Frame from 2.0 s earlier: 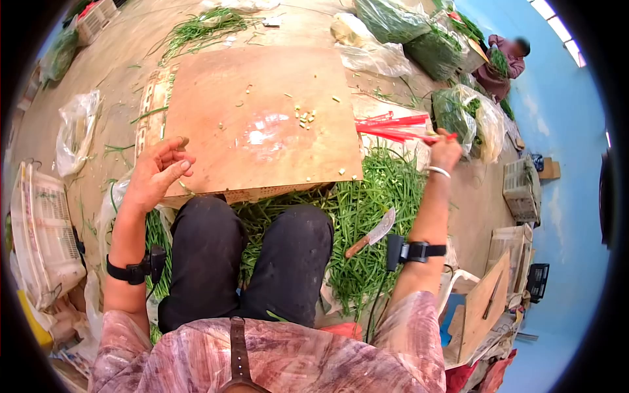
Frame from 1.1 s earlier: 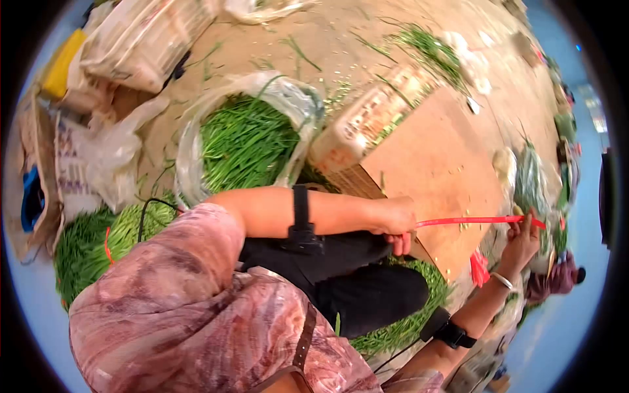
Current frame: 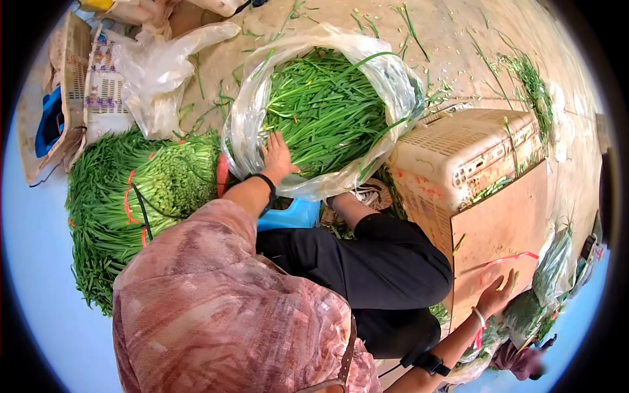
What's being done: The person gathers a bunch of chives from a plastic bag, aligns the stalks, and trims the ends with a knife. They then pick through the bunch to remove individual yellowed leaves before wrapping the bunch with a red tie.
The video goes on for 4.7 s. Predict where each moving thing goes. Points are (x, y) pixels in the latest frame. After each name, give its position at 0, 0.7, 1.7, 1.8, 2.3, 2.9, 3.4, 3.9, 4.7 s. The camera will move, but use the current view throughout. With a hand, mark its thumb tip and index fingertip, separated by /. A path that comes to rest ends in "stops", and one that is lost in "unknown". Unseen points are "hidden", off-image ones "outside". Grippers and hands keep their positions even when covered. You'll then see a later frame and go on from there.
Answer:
bunch of green chives: hidden (319, 137) (322, 123) (322, 121) (320, 116) (330, 112) (320, 107) (354, 99) (376, 106)
clear plastic bag of chives: (322, 110) (322, 110) (322, 110) (322, 110) (319, 112) (336, 107) stops
left hand: (297, 167)/(277, 128) (286, 150)/(280, 127) (279, 146)/(276, 125) (279, 144)/(276, 128) (281, 140)/(276, 128) (306, 131)/(306, 128) (316, 112)/(320, 120) (305, 44)/(312, 76) (369, 133)/(368, 92)
right hand: (503, 275)/(513, 267) (496, 281)/(503, 273) (503, 267)/(508, 257) (498, 255)/(503, 242) (284, 204)/(278, 186) (320, 143)/(322, 137) (302, 135)/(311, 81) (338, 96)/(348, 83) (367, 94)/(376, 84)

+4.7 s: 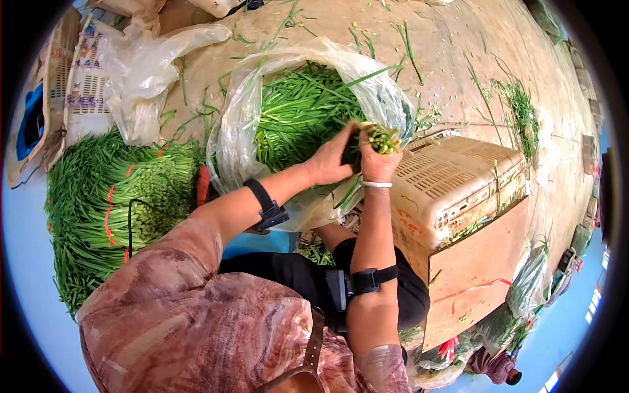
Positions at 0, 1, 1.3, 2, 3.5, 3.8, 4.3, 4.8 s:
bunch of green chives: (368, 142) outside outside outside (379, 362) outside (377, 376) (376, 376)
left hand: (358, 169)/(360, 124) (506, 326)/(529, 301) outside outside (358, 379)/(357, 371) outside (361, 380)/(365, 368) (358, 381)/(362, 372)
right hand: (361, 130)/(371, 120) outside outside outside (403, 378)/(404, 365) outside (351, 370)/(353, 367) (363, 369)/(370, 364)

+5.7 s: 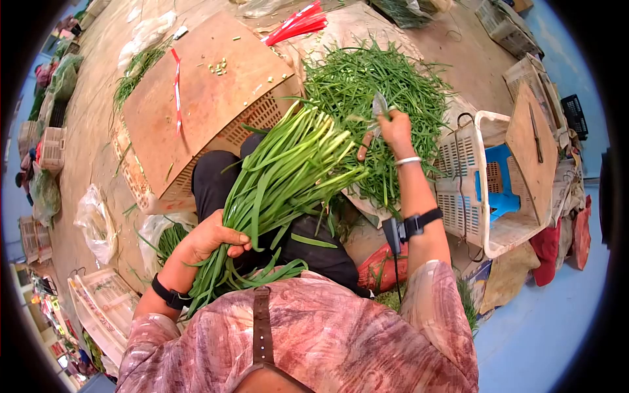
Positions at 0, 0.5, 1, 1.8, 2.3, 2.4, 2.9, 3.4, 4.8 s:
bunch of green chives: (275, 182) (277, 186) (277, 186) (275, 186) (276, 182) (268, 172) (272, 170) (280, 175) (257, 183)
left hand: (247, 240)/(254, 226) (248, 242)/(253, 232) (245, 246)/(251, 235) (242, 247)/(245, 239) (242, 240)/(246, 229) (232, 230)/(236, 217) (234, 219)/(241, 197) (232, 222)/(243, 187) (201, 213)/(224, 190)
right hand: (377, 115)/(382, 115) (316, 122)/(325, 112) (314, 111)/(326, 97) (345, 103)/(344, 103) (335, 116)/(336, 121) (353, 107)/(352, 109) (368, 123)/(370, 124) (419, 103)/(418, 106) (378, 117)/(379, 119)

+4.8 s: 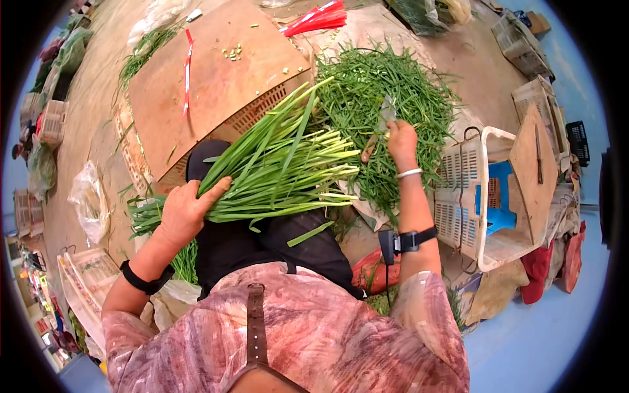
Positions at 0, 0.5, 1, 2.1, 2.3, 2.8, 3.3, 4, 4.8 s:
bunch of green chives: (263, 175) (265, 173) (269, 172) (270, 174) (272, 172) (276, 172) (274, 172) (273, 176) (267, 180)
left hand: (202, 200)/(229, 179) (205, 201)/(232, 179) (207, 198)/(235, 177) (210, 198)/(237, 177) stops
right hand: (389, 121)/(389, 123) (341, 127)/(339, 120) (341, 133)/(351, 138) (333, 147)/(343, 142) (354, 134)/(358, 135) (329, 125)/(328, 126) (313, 103)/(319, 95) (318, 121)/(325, 111) (310, 93)/(311, 74)

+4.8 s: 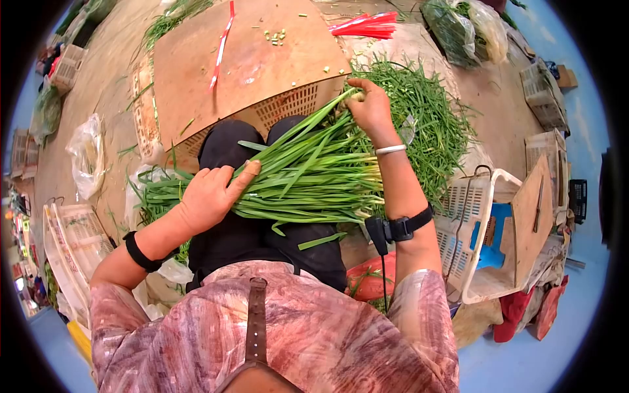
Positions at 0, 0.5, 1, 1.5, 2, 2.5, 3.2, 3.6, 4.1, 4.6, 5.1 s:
bunch of green chives: (290, 177) (297, 177) (297, 176) (291, 156) (286, 163) (290, 165) (288, 163) (287, 166) stops
left hand: (229, 186)/(256, 158) (230, 186)/(255, 158) (226, 185)/(251, 154) (220, 164)/(243, 138) (219, 174)/(247, 152) (221, 175)/(249, 153) (228, 178)/(242, 148) (226, 176)/(243, 150) stops
right hand: (347, 98)/(352, 79) (374, 129)/(376, 122) (407, 135)/(402, 134) (381, 168)/(376, 147) (370, 159)/(371, 151) (439, 148)/(436, 148) (375, 170)/(376, 163) (374, 177)/(374, 177) (399, 164)/(403, 160) (379, 177)/(377, 177) (372, 174)/(373, 174)

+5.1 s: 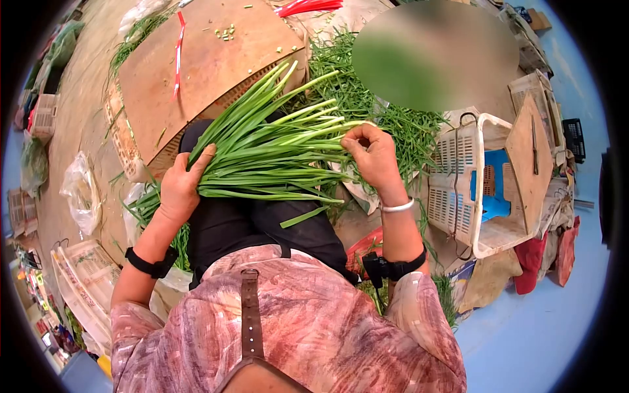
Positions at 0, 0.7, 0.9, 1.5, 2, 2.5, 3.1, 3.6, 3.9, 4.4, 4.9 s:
bunch of green chives: (255, 153) (256, 153) (256, 153) (255, 153) (259, 146) (242, 185) (243, 192) (235, 187) (226, 190) (224, 192) (220, 208)
left hand: (198, 172)/(213, 145) (198, 173)/(213, 145) (198, 172)/(214, 144) (192, 173)/(214, 145) (217, 148)/(242, 111) (224, 233)/(243, 220) (216, 235)/(236, 235) (207, 231)/(228, 222) (214, 237)/(230, 226) (215, 239)/(230, 232) (209, 259)/(223, 256)
right hand: (342, 138)/(344, 138) (374, 138)/(371, 136) (339, 163)/(335, 153) (331, 180)/(324, 177) (442, 40)/(434, 40) (468, 112)/(459, 110) (339, 127)/(332, 119) (324, 125)/(321, 118) (288, 103)/(286, 98) (226, 93)/(225, 93) (252, 91)/(247, 88)

